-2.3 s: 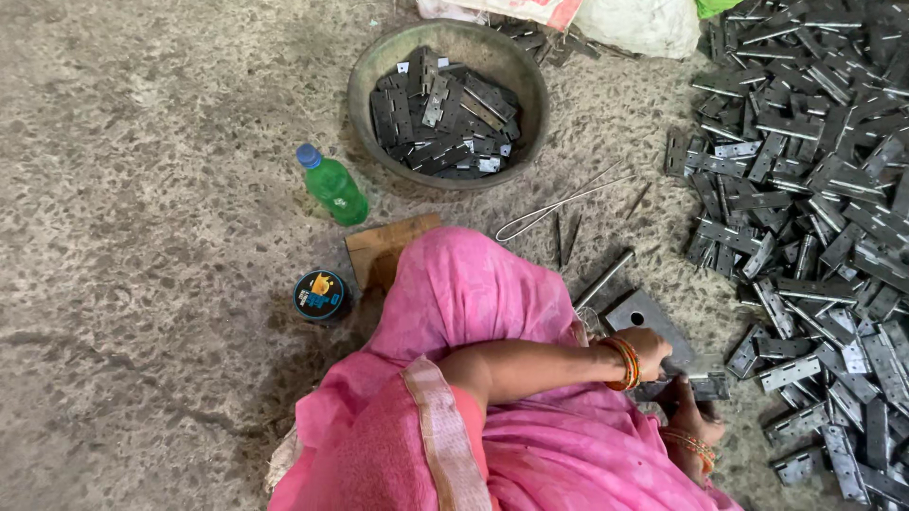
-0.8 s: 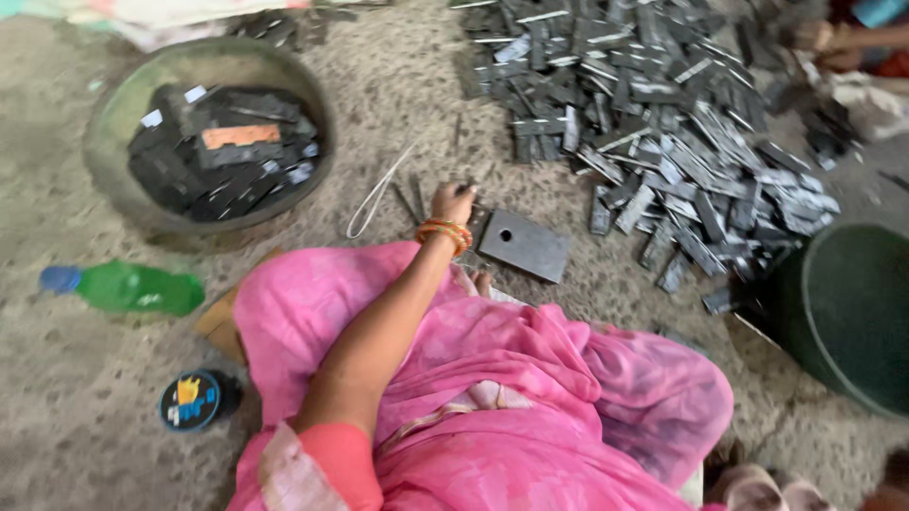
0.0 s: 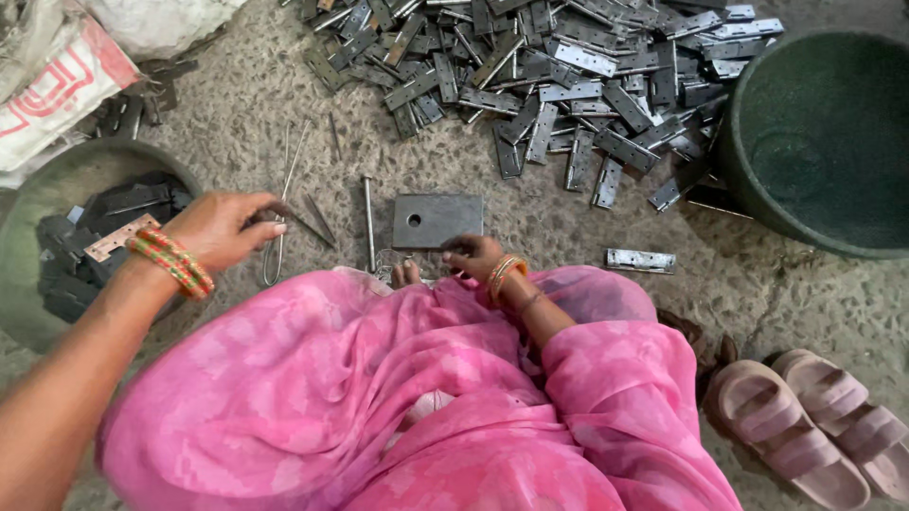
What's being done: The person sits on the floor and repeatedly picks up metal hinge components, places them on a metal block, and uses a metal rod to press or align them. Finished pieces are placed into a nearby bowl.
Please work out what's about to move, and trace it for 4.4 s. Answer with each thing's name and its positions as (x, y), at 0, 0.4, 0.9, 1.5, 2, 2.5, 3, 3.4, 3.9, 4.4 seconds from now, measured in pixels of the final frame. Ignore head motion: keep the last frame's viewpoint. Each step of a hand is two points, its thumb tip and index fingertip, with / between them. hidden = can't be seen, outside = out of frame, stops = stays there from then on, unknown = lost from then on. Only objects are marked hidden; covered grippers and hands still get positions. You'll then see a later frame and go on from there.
steel hinge: hidden hidden hidden hidden (403, 121) (403, 121) (398, 123) (411, 178) (391, 141) (424, 199)
left hand: (280, 231)/(281, 213) (408, 241)/(413, 235) (435, 273)/(432, 259) (453, 281)/(451, 270) (432, 250)/(430, 246) (410, 142)/(385, 135) (417, 143)/(383, 130) (417, 194)/(400, 193) (391, 155)/(388, 155) (420, 232)/(414, 219)
right hand: (446, 254)/(444, 243) (478, 233)/(479, 224) (495, 219)/(500, 210) (517, 229)/(520, 220) (512, 215)/(515, 206) (508, 219)/(509, 212) (487, 225)/(487, 218) (485, 232)/(483, 226) (458, 267)/(456, 263) (454, 284)/(451, 279)

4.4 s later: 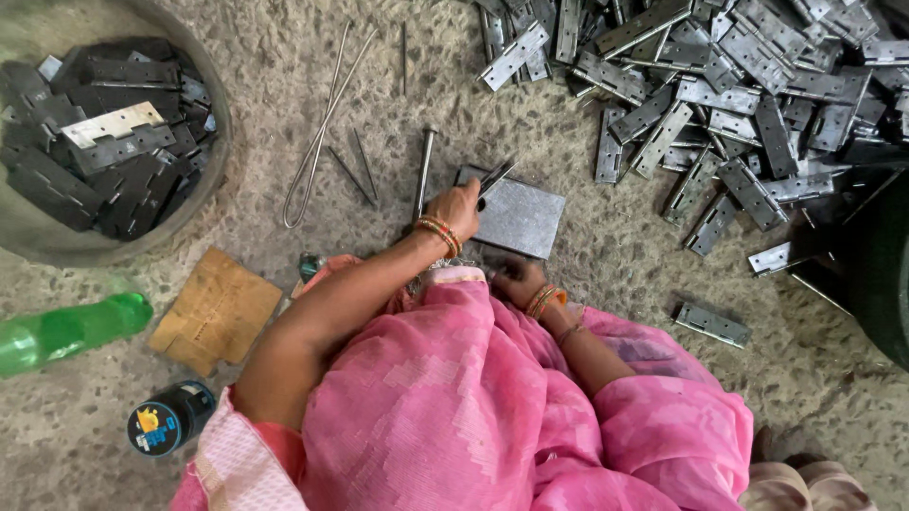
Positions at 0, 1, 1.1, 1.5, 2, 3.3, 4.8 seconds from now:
steel hinge: (494, 177) (563, 226) (571, 226) (574, 220) (557, 229) (563, 226) (554, 224)
steel hinge: (514, 55) (514, 55) (514, 55) (521, 53) (475, 147) (543, 216) hidden
left hand: (473, 207)/(470, 189) (513, 182)/(495, 182) (501, 146)/(490, 132) (494, 78)/(505, 39) (473, 156)/(458, 158) (545, 258)/(515, 229) (480, 76)/(465, 65)
right hand: (492, 275)/(489, 265) (570, 210)/(574, 213) (576, 212)/(583, 216) (569, 212)/(571, 214) (555, 219)/(558, 227) (564, 207)/(547, 211) (537, 225)/(540, 217)

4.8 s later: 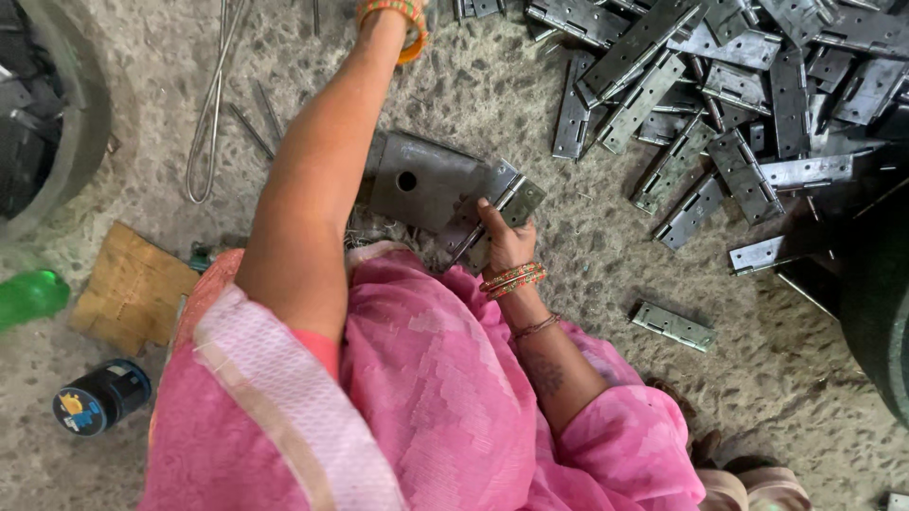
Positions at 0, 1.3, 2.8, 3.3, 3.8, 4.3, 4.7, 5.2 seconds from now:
steel hinge: (493, 213) (509, 199) (514, 208) (503, 216) (495, 200) (466, 231) (459, 220) (500, 202)
steel hinge: hidden outside (471, 195) (469, 192) hidden hidden hidden hidden
steel hinge: (572, 106) (572, 106) (572, 106) (572, 106) (572, 106) (580, 92) (556, 77) (437, 52)
left hand: (425, 3)/outside outside (468, 203)/(455, 196) (460, 187)/(447, 194) (472, 157)/(448, 152) (584, 131)/(564, 90) (532, 113)/(537, 78) (439, 61)/(424, 56)
right hand: (483, 206)/(487, 196) (506, 193)/(512, 190) (490, 193)/(497, 187) (508, 182)/(498, 175) (488, 194)/(494, 187) (454, 223)/(465, 226) (448, 222)/(453, 220) (496, 195)/(499, 200)

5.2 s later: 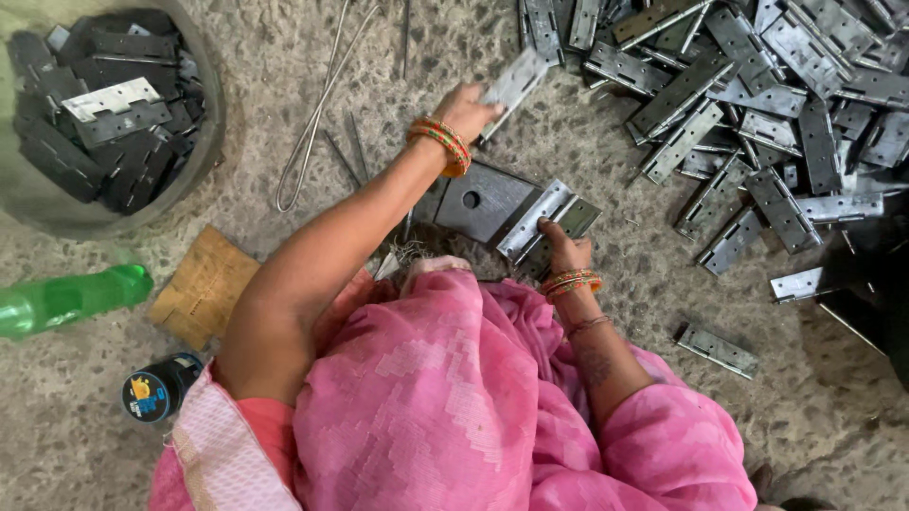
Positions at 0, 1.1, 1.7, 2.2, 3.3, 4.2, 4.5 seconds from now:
metal rod with a flat head: (408, 224) (408, 224) (408, 224) (408, 224) (421, 155) (415, 134) (41, 31)
steel hinge: (548, 227) (548, 230) (550, 225) (554, 230) (523, 212) stops
steel hinge: (511, 91) (471, 152) (508, 134) (522, 215) hidden hidden hidden
left hand: (506, 102)/(492, 98) (467, 159)/(460, 172) (494, 160)/(477, 136) (515, 235)/(508, 197) (428, 193)/(423, 168) (419, 149)/(407, 159) (250, 114)/(254, 68)
right hand: (545, 221)/(547, 226) (545, 222)/(562, 221) (571, 202)/(572, 224) (541, 217)/(542, 213) (516, 214)/(530, 199) stops

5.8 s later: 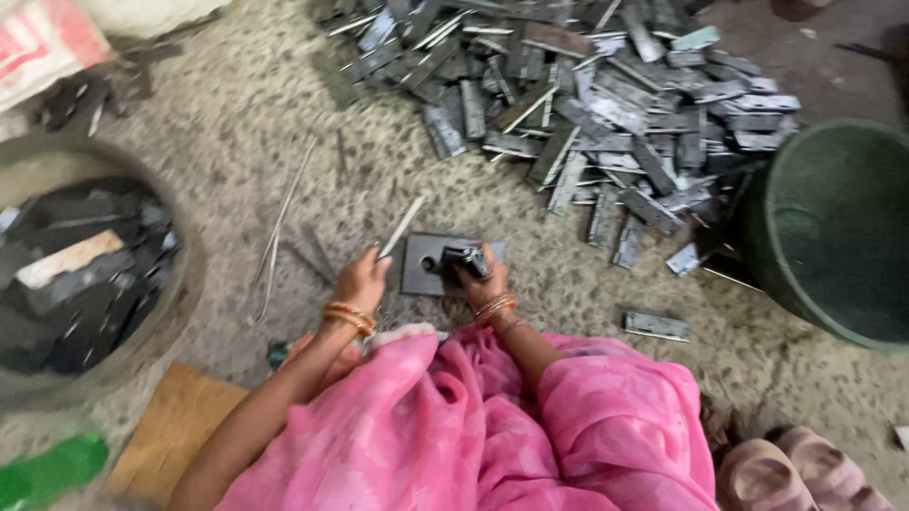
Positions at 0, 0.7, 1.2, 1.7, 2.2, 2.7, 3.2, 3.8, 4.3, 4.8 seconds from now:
metal rod with a flat head: (399, 230) (365, 262) stops
steel hinge: (463, 263) (466, 269) (469, 266) (321, 234) (49, 319) stops
steel hinge: hidden hidden hidden hidden (443, 130) (443, 130) (446, 125) (420, 163) (431, 155) (439, 245)
left hand: (386, 259)/(379, 255) (445, 293)/(440, 259) (470, 304)/(467, 292) (334, 269)/(330, 262) (218, 247)/(168, 237) (423, 201)/(407, 185) (461, 142)/(428, 116) (392, 181)/(391, 166) (428, 158)/(424, 172) (439, 253)/(426, 234)
right hand: (456, 267)/(466, 254) (469, 267)/(474, 262) (460, 278)/(459, 270) (457, 282)/(450, 245) (494, 280)/(487, 255) (512, 266)/(508, 252) (503, 268)/(496, 252) (504, 264)/(499, 250) (490, 274)/(485, 264) (475, 289)/(471, 279)

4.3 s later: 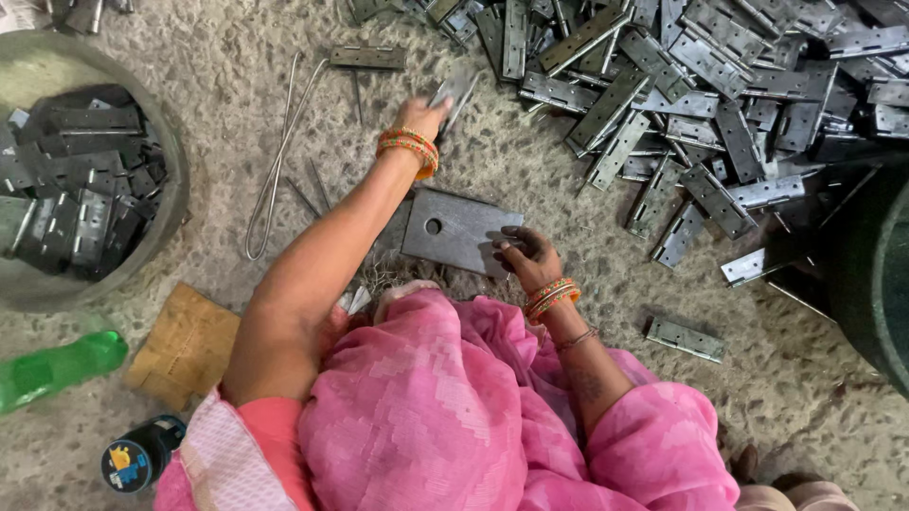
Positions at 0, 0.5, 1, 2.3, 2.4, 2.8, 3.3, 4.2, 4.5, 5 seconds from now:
steel hinge: (452, 97) (441, 211) (500, 236) (485, 231) (486, 229) (504, 242) (506, 240) (501, 238) (502, 238) (508, 228)
steel hinge: hidden (428, 119) (428, 119) (428, 119) (428, 119) (428, 119) (438, 109) (388, 91) (445, 202) (488, 225)
left hand: (453, 98)/(448, 114) (448, 215)/(436, 191) (497, 259)/(475, 244) (469, 216)/(481, 218) (468, 215)/(485, 219) (461, 210)/(454, 205) (424, 132)/(421, 106) (410, 129)/(389, 107) (431, 238)/(421, 218) (490, 253)/(471, 235)
right hand: (505, 245)/(502, 232) (486, 257)/(485, 244) (502, 227)/(496, 231) (502, 239)/(499, 227) (504, 237)/(502, 224) (514, 236)/(517, 231) (523, 244)/(536, 220) (527, 228)/(529, 213) (511, 242)/(511, 225) (508, 225)/(506, 226)

